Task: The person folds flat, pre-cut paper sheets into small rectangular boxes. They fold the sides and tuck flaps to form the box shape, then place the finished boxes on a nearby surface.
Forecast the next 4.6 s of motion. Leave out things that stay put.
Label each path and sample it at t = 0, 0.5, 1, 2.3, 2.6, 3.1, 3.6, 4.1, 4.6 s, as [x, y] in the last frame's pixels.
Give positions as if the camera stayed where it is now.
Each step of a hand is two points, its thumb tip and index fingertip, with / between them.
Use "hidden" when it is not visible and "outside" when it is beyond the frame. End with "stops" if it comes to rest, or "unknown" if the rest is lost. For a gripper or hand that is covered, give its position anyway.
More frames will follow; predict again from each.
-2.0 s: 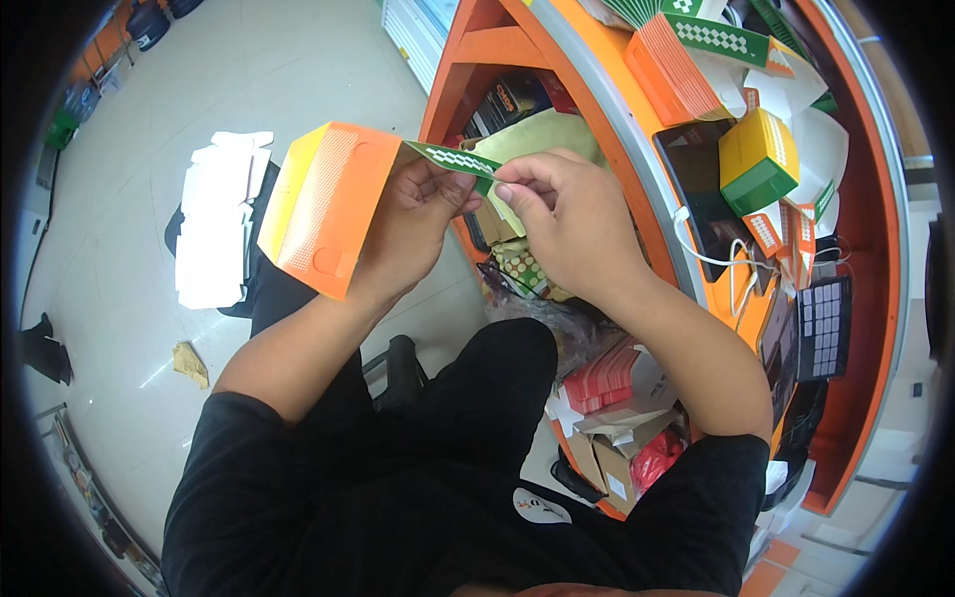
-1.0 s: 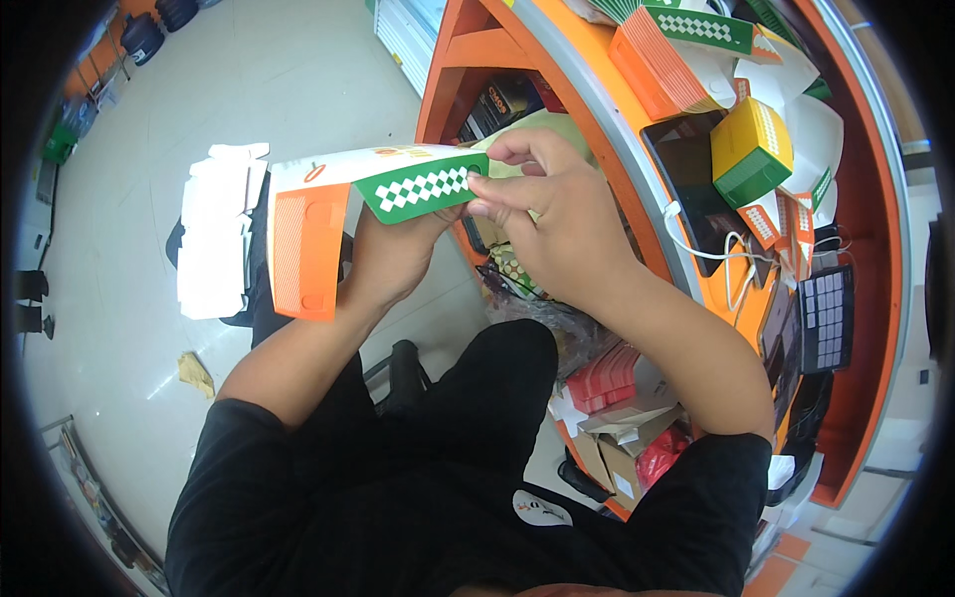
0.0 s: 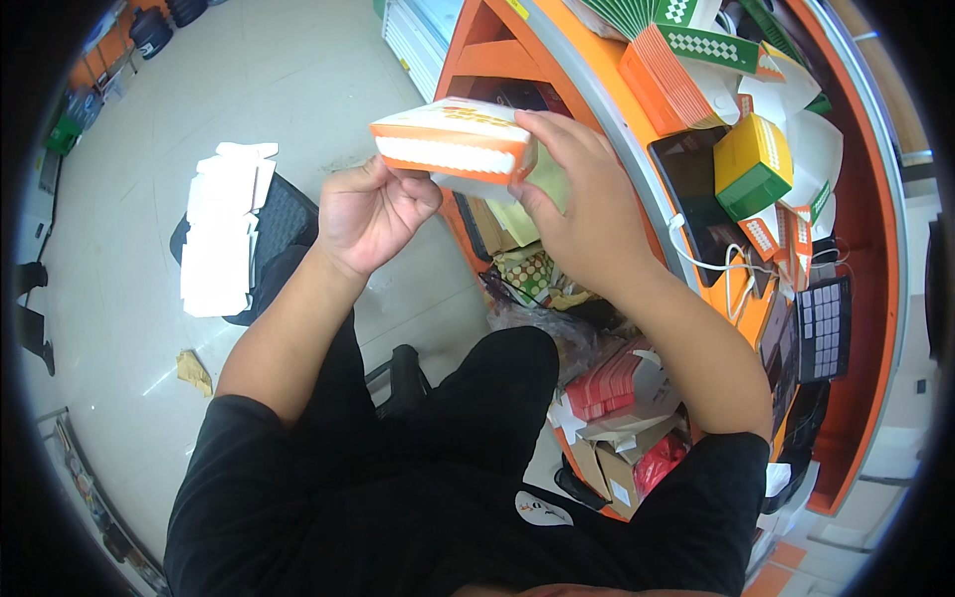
orange, yellow and green paper box: [455, 145] [470, 213] [454, 254] hidden [802, 145] stops
orange, yellow and green paper box: [224, 228] [224, 228] [224, 228] [222, 217] [226, 219] [223, 216] [280, 99] [529, 70] [513, 102]
left hand: [380, 149]/[415, 128] [380, 109]/[418, 151] [423, 145]/[436, 153] [263, 250]/[227, 230] [251, 268]/[233, 251] [218, 258]/[214, 252] [332, 157]/[331, 121] [504, 201]/[525, 177] [495, 189]/[481, 125]
right hand: [524, 190]/[522, 116] [497, 197]/[521, 153] [498, 173]/[488, 201] [778, 125]/[867, 80] [550, 241]/[542, 142] [528, 239]/[515, 178] [520, 209]/[520, 134] [522, 196]/[539, 139] [537, 166]/[521, 154]

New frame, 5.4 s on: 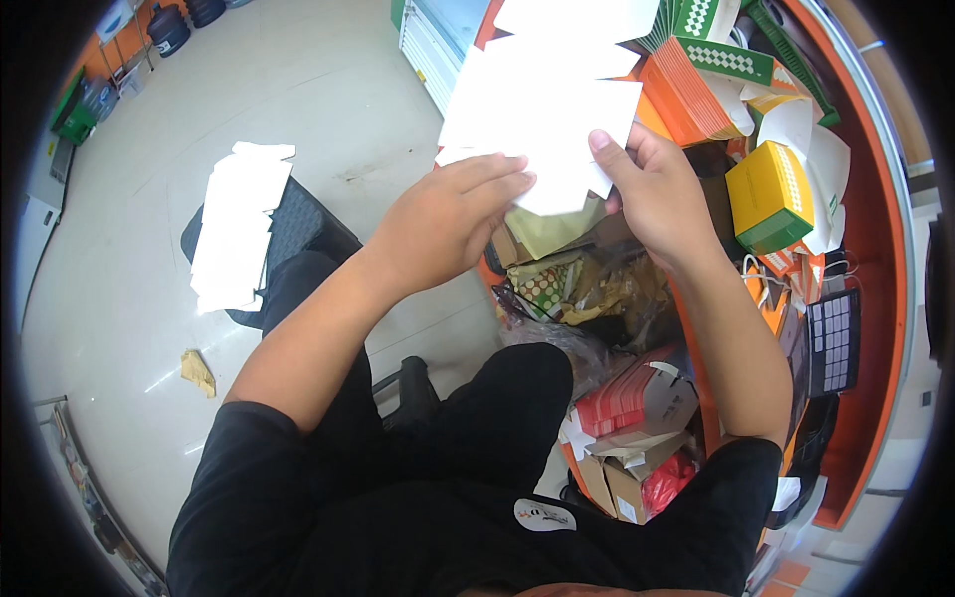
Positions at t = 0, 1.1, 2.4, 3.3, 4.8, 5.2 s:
orange, yellow and green paper box: [545, 90] [453, 126] [421, 112] [528, 157] [493, 154] [496, 143]
left hand: [506, 213]/[533, 173] [528, 196]/[536, 180] [486, 166]/[499, 143] [495, 160]/[481, 106] [503, 187]/[506, 166] [511, 186]/[511, 150]
right hand: [590, 131]/[574, 142] [559, 183]/[544, 135] [546, 219]/[516, 147] [569, 183]/[559, 150] [545, 190]/[539, 171] [547, 209]/[510, 165]

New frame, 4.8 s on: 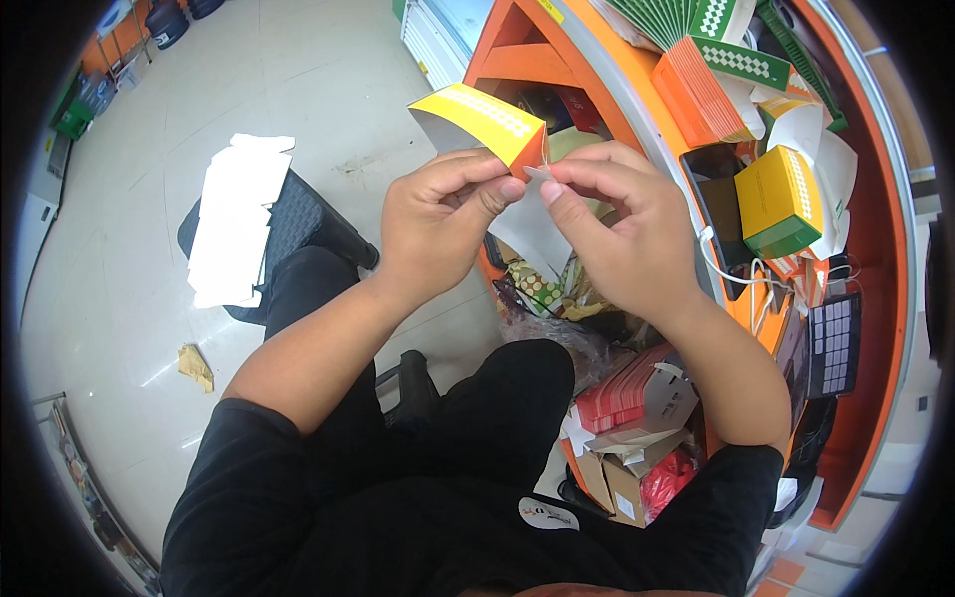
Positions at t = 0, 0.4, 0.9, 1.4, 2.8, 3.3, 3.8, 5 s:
orange, yellow and green paper box: [500, 157] [504, 146] [486, 170] [485, 171] [470, 158] [464, 148] [450, 232] [430, 198]
left hand: [510, 191]/[513, 169] [519, 192]/[519, 153] [516, 193]/[534, 162] [546, 247]/[541, 156] [525, 206]/[520, 167] [499, 164]/[497, 129] [420, 114]/[498, 118] [501, 198]/[508, 166]
right hand: [554, 197]/[547, 176] [555, 215]/[518, 170] [527, 230]/[556, 106] [557, 179]/[546, 161] [559, 198]/[559, 111] [585, 240]/[531, 128] [552, 197]/[559, 96] [552, 197]/[570, 154]

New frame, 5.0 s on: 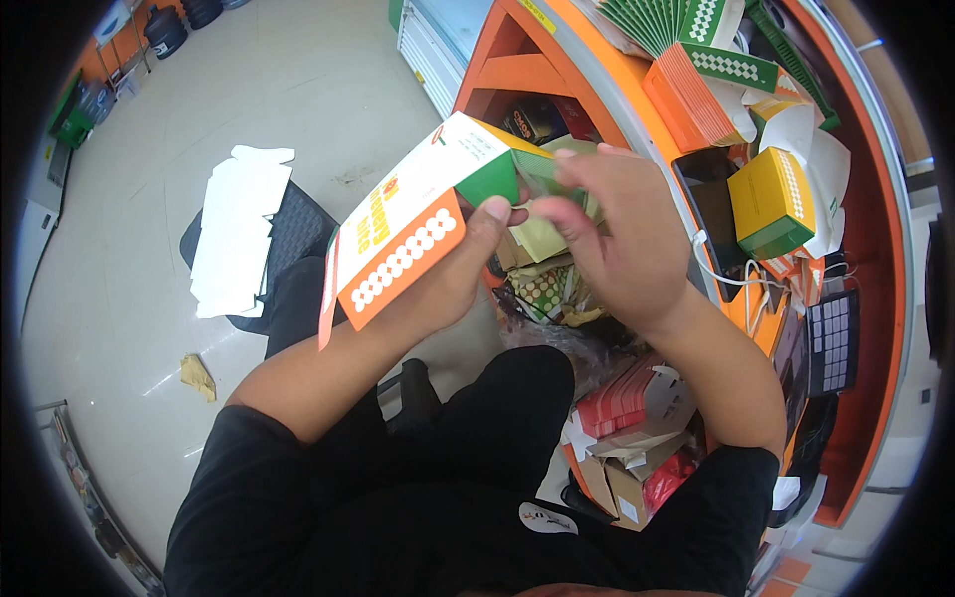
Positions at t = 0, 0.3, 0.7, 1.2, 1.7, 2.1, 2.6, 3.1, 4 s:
orange, yellow and green paper box: [425, 209] [433, 180] [448, 196] [410, 240] [419, 235] [416, 240] [420, 193] [468, 139] [513, 186]
left hand: [494, 207]/[501, 176] [479, 197]/[494, 175] [501, 197]/[497, 173] [417, 182]/[473, 177] [425, 185]/[482, 179] [428, 182]/[485, 172] [445, 189]/[485, 162] [380, 159]/[454, 108] [496, 178]/[480, 129]
right hand: [543, 205]/[559, 163] [531, 217]/[536, 182] [566, 176]/[565, 158] [540, 204]/[535, 184] [548, 210]/[542, 188] [540, 232]/[517, 203] [509, 278]/[479, 193] [596, 196]/[553, 132] [560, 210]/[537, 151]

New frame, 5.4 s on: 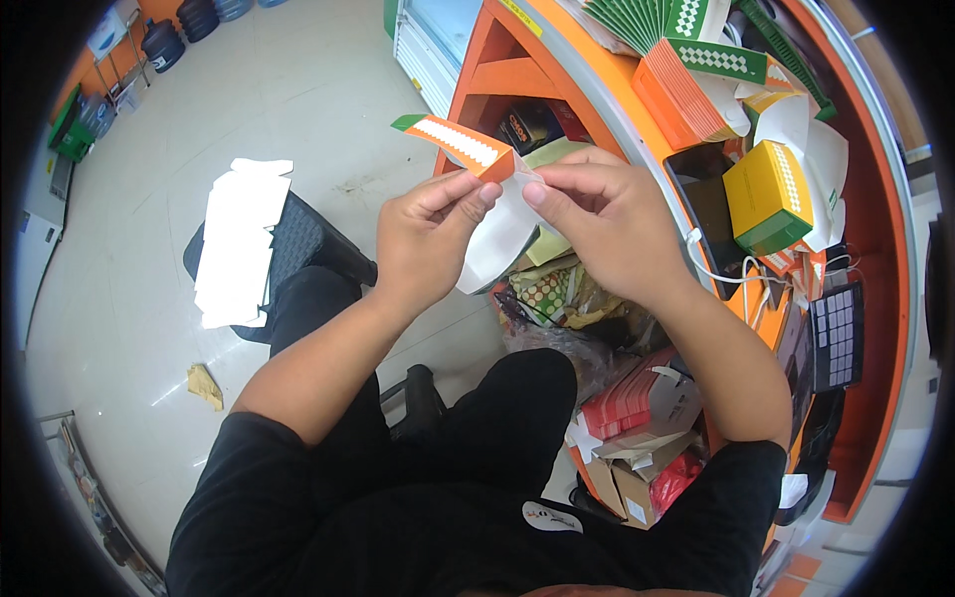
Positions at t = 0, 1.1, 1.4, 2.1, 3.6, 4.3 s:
orange, yellow and green paper box: [489, 194] [474, 197] [472, 211] [476, 215] [505, 160] [413, 215]
left hand: [494, 191]/[495, 179] [499, 214]/[496, 196] [495, 210]/[496, 191] [498, 211]/[499, 185] [508, 274]/[526, 247] [512, 208]/[514, 206]
right hand: [535, 193]/[531, 181] [529, 222]/[523, 206] [524, 214]/[529, 202] [522, 217]/[523, 206] [582, 154]/[583, 161] [548, 206]/[538, 183]

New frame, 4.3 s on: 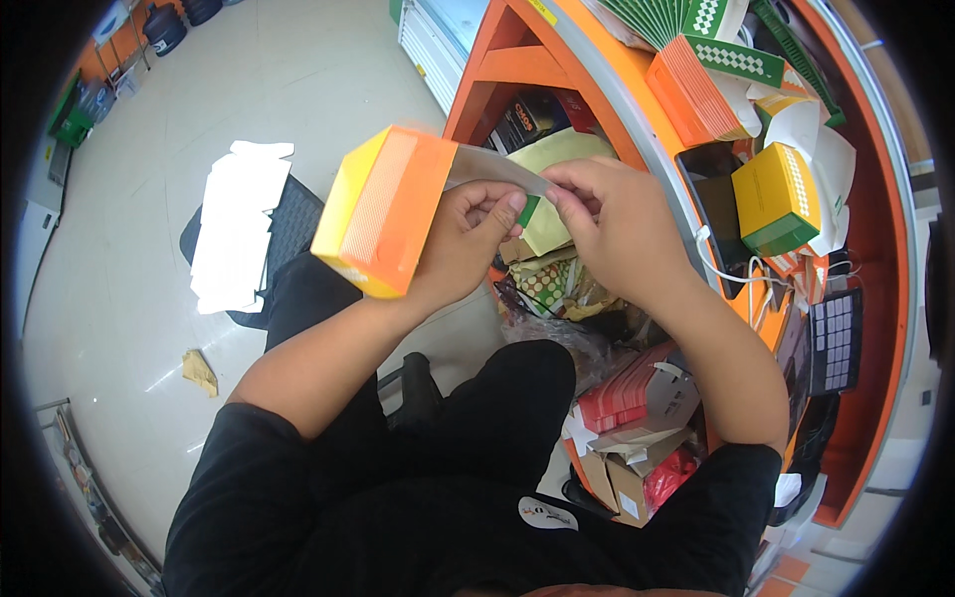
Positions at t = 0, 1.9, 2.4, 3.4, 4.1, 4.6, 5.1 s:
orange, yellow and green paper box: [418, 201] [495, 161] [563, 237] [476, 199] [877, 108] [818, 155] [818, 155]
left hand: [520, 198]/[521, 196] [425, 156]/[455, 137] [467, 147]/[483, 199] [387, 109]/[396, 111] [298, 185]/[272, 174] [254, 264]/[246, 252] [226, 255]/[227, 244]
right hand: [558, 196]/[548, 173] [554, 190]/[551, 124] [576, 153]/[592, 142] [530, 222]/[528, 176] unknown

